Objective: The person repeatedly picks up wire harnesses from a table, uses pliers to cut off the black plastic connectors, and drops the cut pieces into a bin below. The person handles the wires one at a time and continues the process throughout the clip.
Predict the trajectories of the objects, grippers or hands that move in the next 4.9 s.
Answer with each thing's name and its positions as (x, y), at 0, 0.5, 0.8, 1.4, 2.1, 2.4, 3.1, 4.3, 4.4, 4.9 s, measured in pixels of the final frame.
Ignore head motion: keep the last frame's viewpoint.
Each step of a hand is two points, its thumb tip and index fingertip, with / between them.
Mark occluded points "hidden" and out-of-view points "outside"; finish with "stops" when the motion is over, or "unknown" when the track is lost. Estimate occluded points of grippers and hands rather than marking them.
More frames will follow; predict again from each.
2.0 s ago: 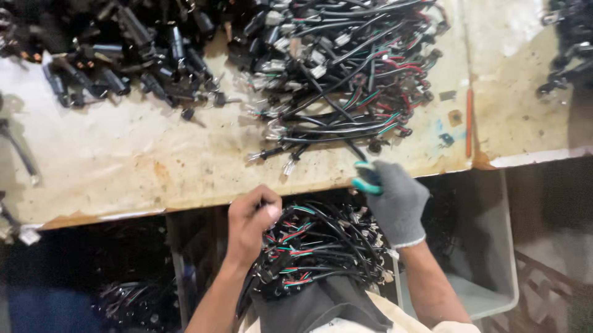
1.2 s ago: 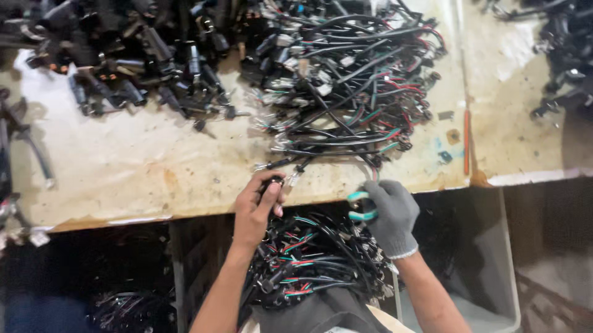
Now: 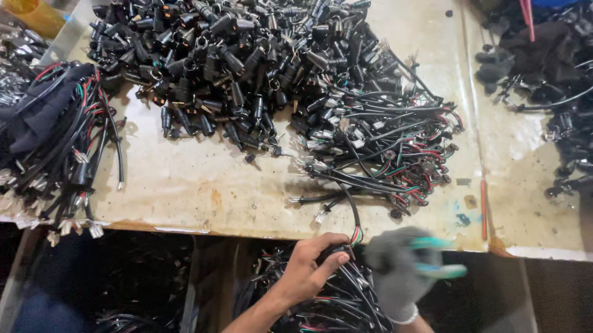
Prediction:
teal-handled pliers: (432, 258) (410, 211) (370, 159) (393, 203) (378, 227) (386, 261) (444, 254) (381, 253) (385, 244) (364, 231)
black ignition lock barrel: (337, 253) (317, 252) hidden hidden hidden hidden hidden hidden hidden hidden
black wire harness: (353, 208) (340, 213) (388, 309) hidden hidden hidden hidden hidden hidden hidden
black ignition lock barrel: hidden hidden hidden hidden (268, 201) (313, 249) (318, 261) hidden hidden hidden
black wire harness: hidden hidden hidden (355, 186) (331, 205) (331, 203) (293, 215) hidden hidden hidden
black ignition lock barrel: hidden hidden hidden hidden (243, 154) (243, 154) (243, 154) (234, 179) (243, 169) (306, 219)
black wire harness: hidden hidden hidden hidden hidden hidden hidden (335, 205) (342, 202) (329, 194)
left hand: (346, 258)/(347, 243) (337, 268)/(348, 241) (346, 304)/(372, 274) (248, 154)/(241, 135) (283, 208)/(271, 186) (317, 254)/(325, 243) (326, 268)/(331, 259) (221, 189)/(220, 166) (230, 180)/(231, 165) (310, 231)/(314, 213)
right hand: (381, 238)/(385, 240) (377, 212)/(380, 204) (351, 173)/(356, 166) (394, 203)/(402, 193) (376, 229)/(377, 207) (355, 253)/(360, 238) (389, 273)/(393, 272) (377, 253)/(380, 231) (386, 244)/(389, 228) (368, 229)/(371, 217)

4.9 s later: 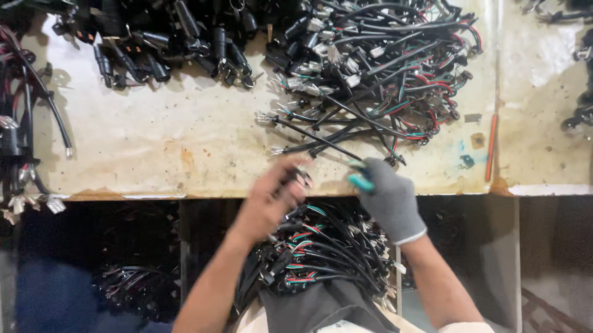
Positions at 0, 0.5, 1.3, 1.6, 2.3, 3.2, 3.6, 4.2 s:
teal-handled pliers: (360, 179) (366, 218) (384, 153) (381, 155) (382, 153) (390, 180) (376, 191) (371, 194)
black ignition lock barrel: (293, 177) (324, 210) hidden hidden hidden hidden hidden hidden
black wire harness: (321, 140) (260, 213) hidden hidden hidden hidden hidden hidden
black ignition lock barrel: hidden hidden hidden hidden hidden (257, 83) (210, 67) (325, 196)
black wire harness: hidden hidden hidden hidden hidden (364, 127) (349, 128) (358, 154)
left hand: (300, 185)/(304, 164) (331, 213)/(331, 198) (306, 218)/(304, 214) (276, 59)/(252, 48) (433, 35)/(450, 18) (271, 87)/(264, 64) (225, 79)/(205, 57) (327, 212)/(329, 198)
right hand: (364, 176)/(368, 162) (352, 201)/(357, 194) (384, 149)/(398, 137) (381, 153)/(396, 140) (380, 154)/(395, 138) (389, 182)/(393, 152) (382, 183)/(393, 170) (372, 190)/(382, 178)

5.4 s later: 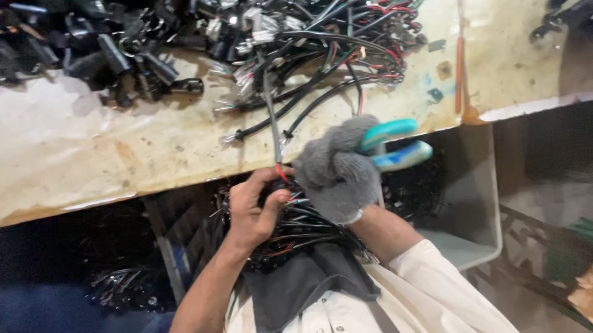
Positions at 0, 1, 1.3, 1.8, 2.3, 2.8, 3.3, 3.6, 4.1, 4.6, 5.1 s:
teal-handled pliers: (391, 145) (384, 129) (331, 144) (324, 234) (414, 166) (392, 105) (428, 171) (420, 161) (406, 146) (319, 158) (339, 146)
black ignition lock barrel: hidden (166, 75) (163, 97) (296, 192) (282, 201) hidden hidden hidden hidden hidden hidden
black wire harness: hidden hidden (294, 98) (258, 143) (244, 173) (336, 232) hidden hidden hidden hidden hidden
black wire harness: hidden hidden hidden hidden hidden hidden (353, 125) (324, 106) (307, 114) (271, 102) outside
left hand: (291, 193)/(288, 175) (196, 116)/(189, 89) (187, 111)/(172, 88) (305, 185)/(311, 178) (299, 203)/(299, 182) (288, 228)/(292, 200) (338, 129)/(357, 103) (347, 149)/(353, 124) (341, 166)/(348, 136) (300, 124)/(316, 100) (37, 128)/(42, 139)
right hand: (344, 156)/(343, 163) (376, 121)/(375, 111) (343, 142)/(347, 126) (314, 204)/(306, 191) (368, 187)/(362, 188) (388, 101)/(404, 96) (400, 147)/(407, 149) (385, 153)/(382, 149) (376, 142)/(377, 142) (314, 145)/(317, 126) (324, 147)/(325, 124)

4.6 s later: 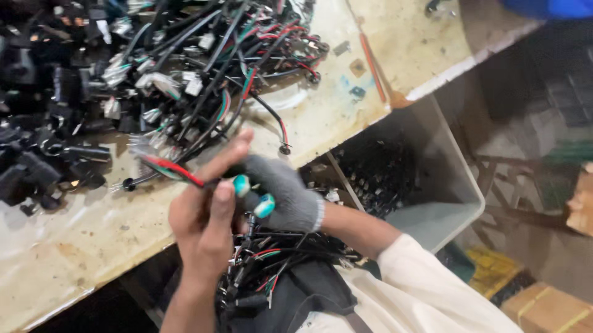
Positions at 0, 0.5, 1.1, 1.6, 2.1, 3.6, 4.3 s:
teal-handled pliers: (252, 195) (274, 174) (270, 157) (356, 143) (283, 158) (300, 161) (256, 77)
black wire harness: (171, 168) outside hidden hidden hidden hidden hidden
black ignition lock barrel: hidden hidden outside (18, 248) (219, 240) (233, 214) (230, 256)
black wire harness: hidden (234, 155) (238, 129) (231, 125) (253, 131) (224, 165) (306, 235)
left hand: (208, 178)/(219, 149) outside outside (45, 243)/(8, 245) (226, 241)/(224, 219) (242, 219)/(238, 203) (238, 265)/(248, 233)
right hand: (242, 185)/(239, 166) (263, 177)/(252, 158) (275, 147)/(269, 135) (332, 133)/(331, 127) (289, 164)/(279, 143) (259, 183)/(266, 174) (243, 96)/(226, 68)

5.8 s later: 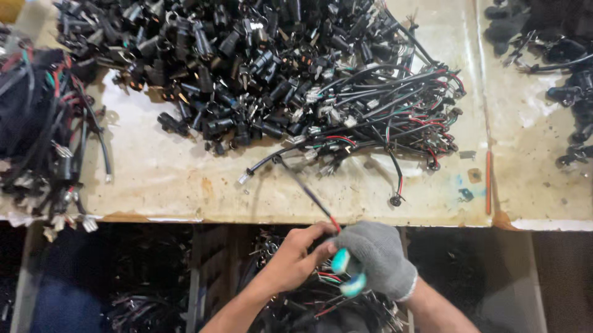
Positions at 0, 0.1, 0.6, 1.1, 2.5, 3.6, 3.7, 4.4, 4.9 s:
teal-handled pliers: (347, 272) (366, 250) (442, 238) (439, 204) (351, 214) (407, 227) (409, 198) (384, 233) (366, 210)
black wire harness: (307, 191) (306, 192) (305, 204) (317, 202) hidden hidden hidden hidden hidden
black ignition lock barrel: hidden hidden hidden hidden (228, 137) (280, 209) (285, 211) (303, 221) (300, 216)
black wire harness: hidden hidden hidden hidden hidden (337, 179) (329, 176) (329, 176) (308, 185)
left hand: (334, 249)/(337, 236) (338, 245)/(338, 229) (338, 257)/(341, 238) (330, 257)/(344, 238) (237, 139)/(220, 119) (290, 203)/(292, 207) (297, 205)/(297, 205) (319, 224)/(313, 214) (316, 216)/(314, 208)
right hand: (335, 275)/(340, 255) (346, 234)/(348, 228) (398, 241)/(405, 236) (417, 222)/(412, 221) (366, 188)/(360, 181) (414, 201)/(421, 187) (411, 195)/(419, 181) (380, 218)/(384, 203) (375, 215)/(370, 189)

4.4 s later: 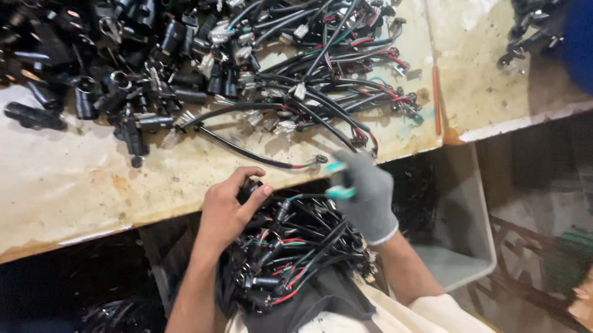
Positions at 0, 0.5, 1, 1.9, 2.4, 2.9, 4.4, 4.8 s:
teal-handled pliers: (338, 181) (316, 160) (296, 158) (395, 206) (360, 148) (339, 164) (393, 194) (265, 119)
black ignition lock barrel: (250, 190) (244, 187) (254, 190) (274, 225) hidden hidden hidden hidden
black wire harness: (255, 155) (246, 146) (249, 124) (229, 181) (318, 242) hidden hidden hidden
black ignition lock barrel: hidden hidden hidden hidden hidden (125, 188) (273, 236) (251, 244)
black wire harness: hidden hidden hidden hidden (312, 107) (289, 108) (232, 178) (308, 243)
left hand: (268, 189)/(261, 178) (262, 182)/(258, 172) (259, 198)/(262, 182) (293, 226)/(283, 194) (175, 172)/(141, 143) (150, 181)/(132, 165) (293, 236)/(281, 203) (262, 234)/(262, 216)
right hand: (332, 166)/(333, 149) (327, 162)/(315, 135) (307, 160)/(301, 144) (349, 212)/(350, 208) (362, 150)/(369, 141) (338, 169)/(342, 146) (357, 208)/(357, 199) (271, 119)/(278, 103)

